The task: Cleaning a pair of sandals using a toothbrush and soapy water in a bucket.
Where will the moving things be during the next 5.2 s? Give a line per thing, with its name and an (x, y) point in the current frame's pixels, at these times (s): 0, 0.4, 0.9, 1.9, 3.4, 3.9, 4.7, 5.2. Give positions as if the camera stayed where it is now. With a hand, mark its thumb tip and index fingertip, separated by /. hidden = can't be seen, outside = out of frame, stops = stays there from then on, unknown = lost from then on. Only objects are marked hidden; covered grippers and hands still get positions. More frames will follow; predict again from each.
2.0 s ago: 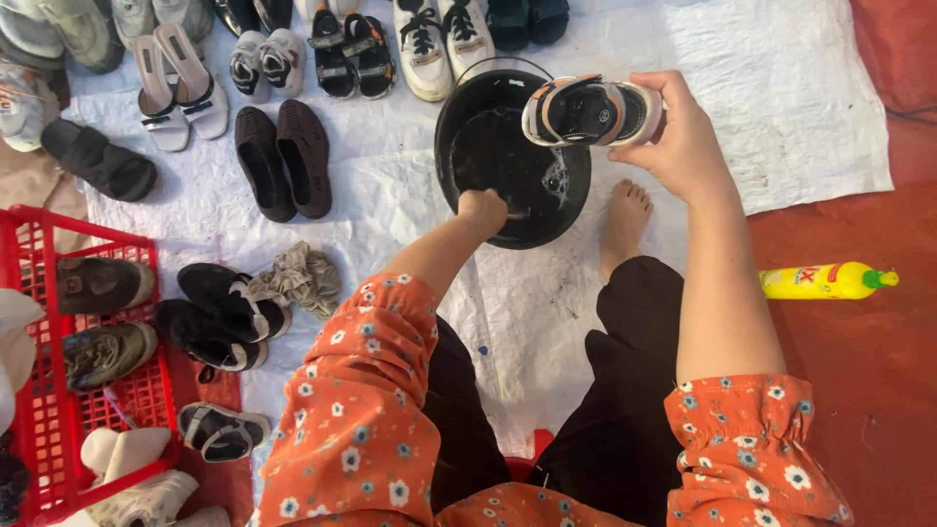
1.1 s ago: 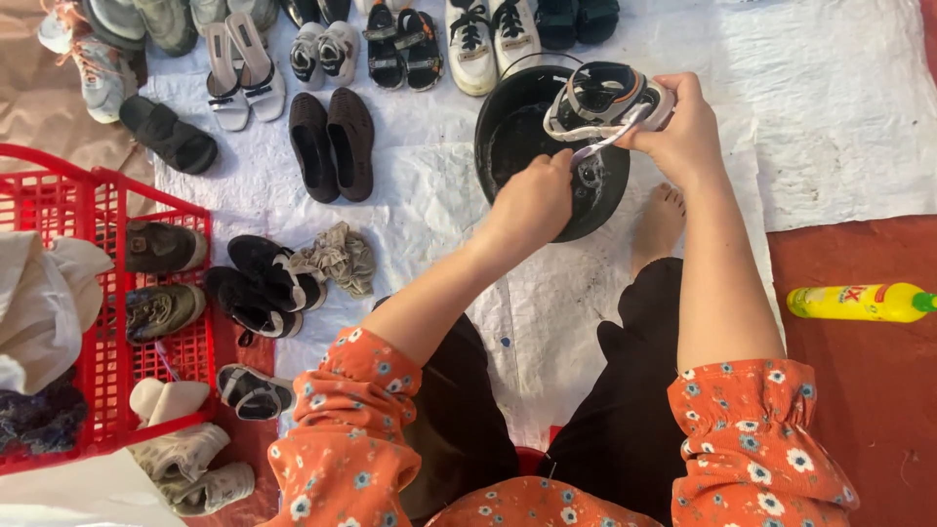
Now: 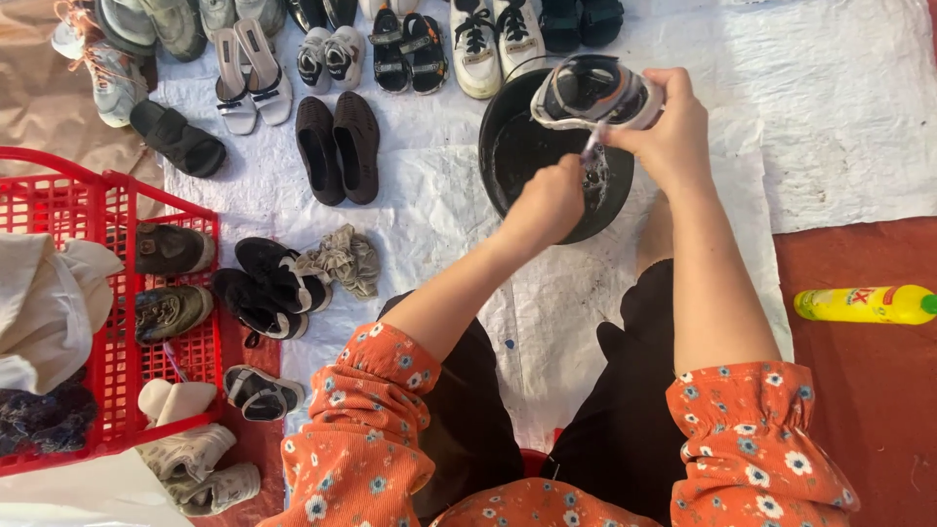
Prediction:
grey and black sandal with white sole: (594, 97) (642, 88) (632, 117) (619, 112) (645, 104) (648, 114) (621, 105) (626, 93)
white and purple toothbrush: (593, 142) (553, 135) (565, 140) (588, 150) (565, 139) (572, 141) (585, 145) (585, 136)
left hand: (580, 173)/(576, 183) (521, 160)/(525, 182) (520, 209)/(522, 198) (569, 163)/(568, 169) (539, 157)/(525, 161) (539, 192)/(516, 177) (566, 162)/(576, 166) (572, 163)/(564, 177)
right hand: (600, 134)/(644, 81) (643, 123)/(693, 80) (648, 156)/(673, 88) (646, 147)/(663, 91) (652, 144)/(691, 83) (668, 148)/(697, 91) (640, 145)/(668, 81) (641, 133)/(676, 72)

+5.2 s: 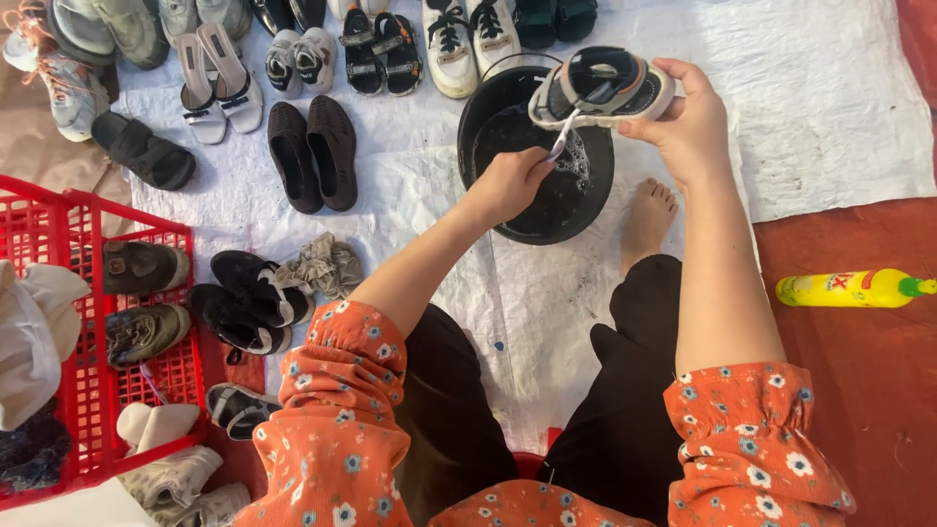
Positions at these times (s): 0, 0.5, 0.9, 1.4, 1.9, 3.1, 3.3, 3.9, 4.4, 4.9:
grey and black sandal with white sole: (602, 89) (608, 103) (597, 106) (610, 97) (589, 123) (624, 93) (624, 80) (615, 85) (599, 98) (605, 107)
white and purple toothbrush: (564, 135) (546, 141) (553, 137) (550, 134) (569, 115) (495, 160) (509, 154) (570, 131) (552, 126) (542, 142)
left hand: (552, 163)/(544, 177) (531, 172)/(523, 186) (541, 159)/(544, 159) (535, 161)/(526, 173) (535, 139)/(531, 138) (470, 175)/(470, 166) (498, 206)/(501, 201) (548, 161)/(556, 156) (539, 167)/(532, 178) (521, 163)/(520, 183)
right hand: (619, 130)/(651, 67) (617, 140)/(643, 74) (611, 140)/(639, 78) (624, 135)/(651, 76) (607, 151)/(624, 88) (652, 120)/(683, 71) (664, 111)/(690, 63) (640, 122)/(674, 71) (616, 135)/(644, 73) (617, 139)/(642, 76)

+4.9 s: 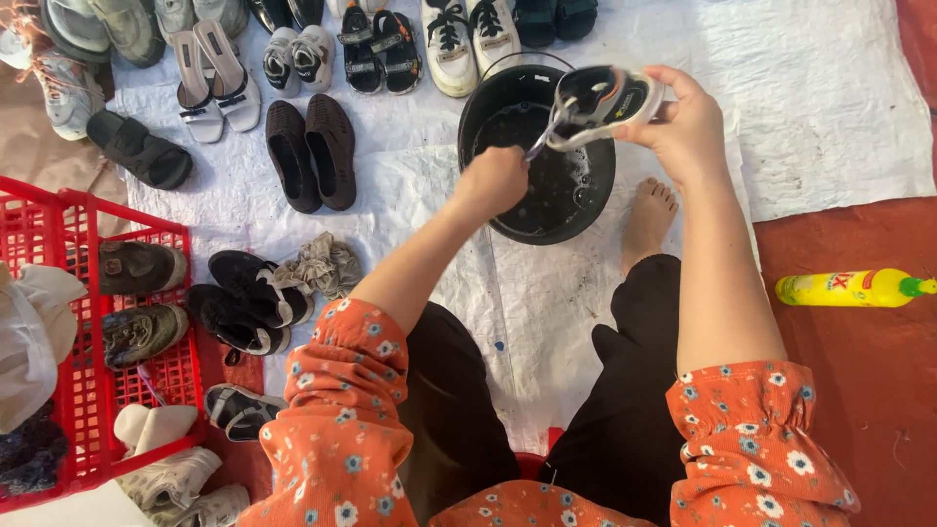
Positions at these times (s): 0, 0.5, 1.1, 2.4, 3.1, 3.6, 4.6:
grey and black sandal with white sole: (605, 105) (621, 81) (623, 84) (669, 82) (638, 89) (662, 81) (634, 91)
white and purple toothbrush: (540, 141) (514, 113) (545, 138) (537, 162) (542, 140) (509, 176) (537, 135)
left hand: (520, 162)/(518, 182) (488, 151)/(499, 166) (522, 154)/(526, 172) (502, 178)/(504, 168) (515, 165)/(525, 147) (488, 178)/(486, 174) (510, 155)/(523, 136)
right hand: (616, 138)/(641, 75) (668, 96)/(687, 58) (647, 105)/(678, 44) (671, 100)/(722, 45) (643, 103)/(688, 52) (657, 99)/(720, 23) (638, 106)/(678, 51)

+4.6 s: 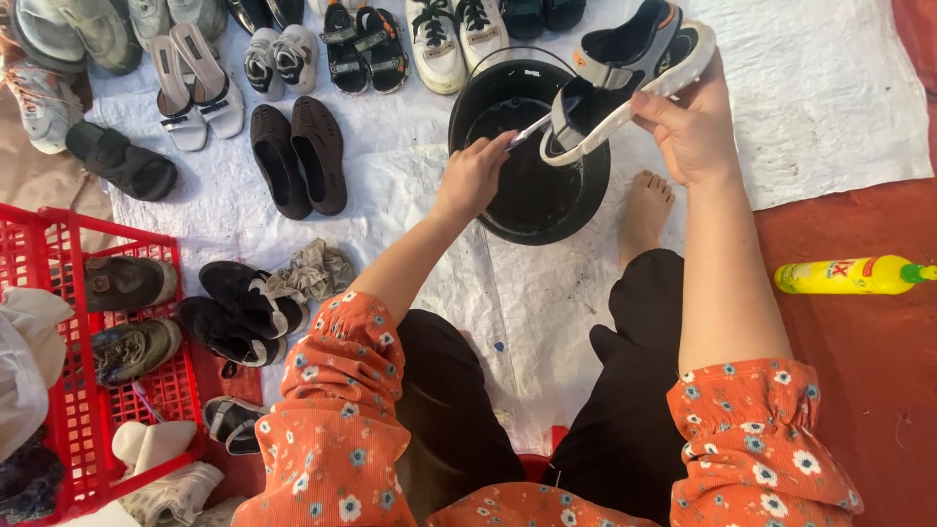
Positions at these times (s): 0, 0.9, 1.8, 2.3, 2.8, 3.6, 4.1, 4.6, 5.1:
grey and black sandal with white sole: (627, 83) (645, 65) (653, 57) (640, 60) (654, 58) (651, 79) (632, 78) (640, 70) (618, 87)
white and purple toothbrush: (529, 130) (521, 135) (517, 106) (533, 131) (504, 122) (508, 151) (508, 105) (544, 105) (554, 113)
left hand: (501, 152)/(514, 132) (487, 160)/(497, 145) (475, 132)/(494, 133) (504, 147)/(521, 150) (463, 143)/(474, 138) (479, 176)/(468, 175) (487, 146)/(484, 158) (516, 143)/(516, 155) (517, 143)/(517, 143)
right hand: (631, 98)/(670, 41) (629, 92)/(703, 9) (649, 86)/(725, 7) (638, 82)/(697, 15) (660, 76)/(720, 27) (649, 80)/(718, 101) (632, 89)/(690, 111) (640, 81)/(704, 94) (619, 85)/(690, 61)

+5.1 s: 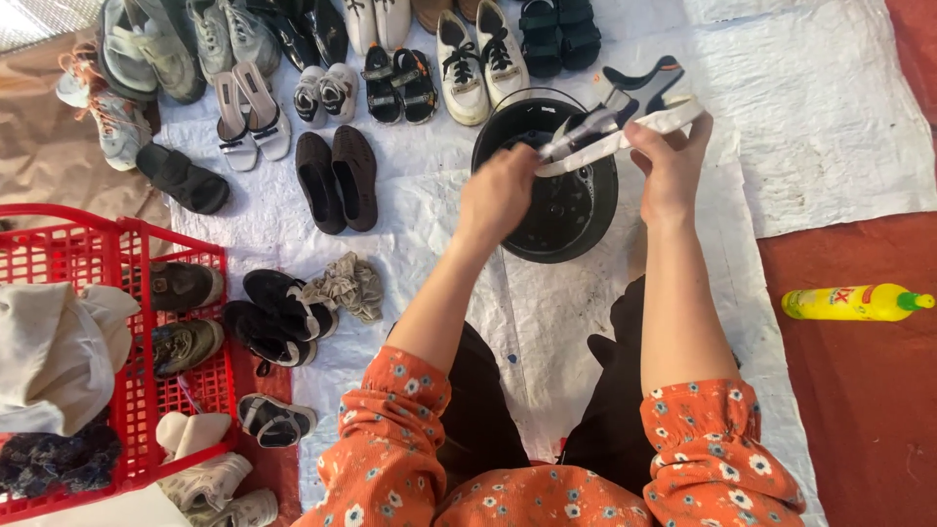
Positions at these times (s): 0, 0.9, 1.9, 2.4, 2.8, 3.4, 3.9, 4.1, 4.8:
grey and black sandal with white sole: (621, 120) (608, 126) (631, 116) (652, 124) (639, 126) (595, 142) (592, 137) (592, 136) (585, 131)
white and purple toothbrush: (564, 142) (552, 134) (526, 178) (528, 220) (523, 162) (540, 138) (538, 133) (538, 136) (549, 134)
left hand: (531, 167)/(531, 167) (520, 150)/(517, 149) (498, 180)/(497, 185) (507, 211)/(500, 212) (503, 169)/(489, 174) (521, 142)/(507, 138) (517, 137)/(505, 128) (523, 140)/(508, 132) (529, 136)/(516, 134)
right hand: (620, 119)/(684, 98) (622, 116)/(675, 91) (635, 117)/(708, 94) (650, 131)/(718, 93) (635, 133)/(692, 90) (600, 132)/(649, 98) (600, 123)/(646, 91) (599, 123)/(647, 90) (588, 148)/(625, 89)

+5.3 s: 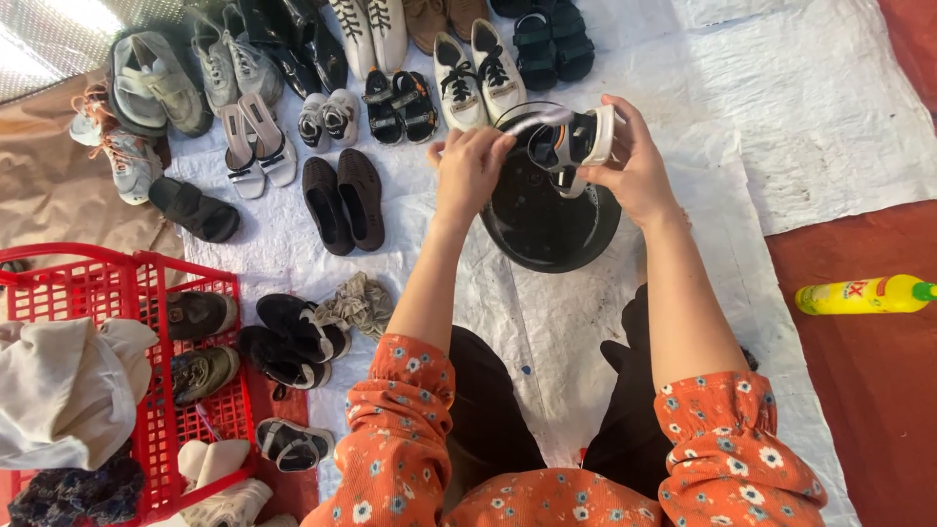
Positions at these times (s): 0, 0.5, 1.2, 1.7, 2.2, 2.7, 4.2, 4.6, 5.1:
grey and black sandal with white sole: (572, 146) (566, 158) (607, 147) (625, 145) (586, 161) (596, 154) (564, 165) (604, 120) (605, 125)
white and purple toothbrush: (529, 123) (528, 124) (535, 220) (542, 247) (533, 242) hidden (545, 145) (539, 153) (562, 161)
left hand: (510, 139)/(504, 147) (509, 140)/(499, 151) (513, 206)/(509, 212) (527, 232)/(520, 240) (520, 225)/(511, 227) (506, 209)/(504, 205) (534, 155)/(515, 177) (526, 165)/(507, 184) (565, 174)/(557, 198)
right hand: (578, 173)/(602, 101) (573, 195)/(583, 117) (597, 153)/(647, 109) (616, 154)/(669, 110) (577, 171)/(628, 121) (585, 160)/(640, 116) (554, 179)/(588, 119) (594, 148)/(655, 90) (595, 159)/(652, 98)

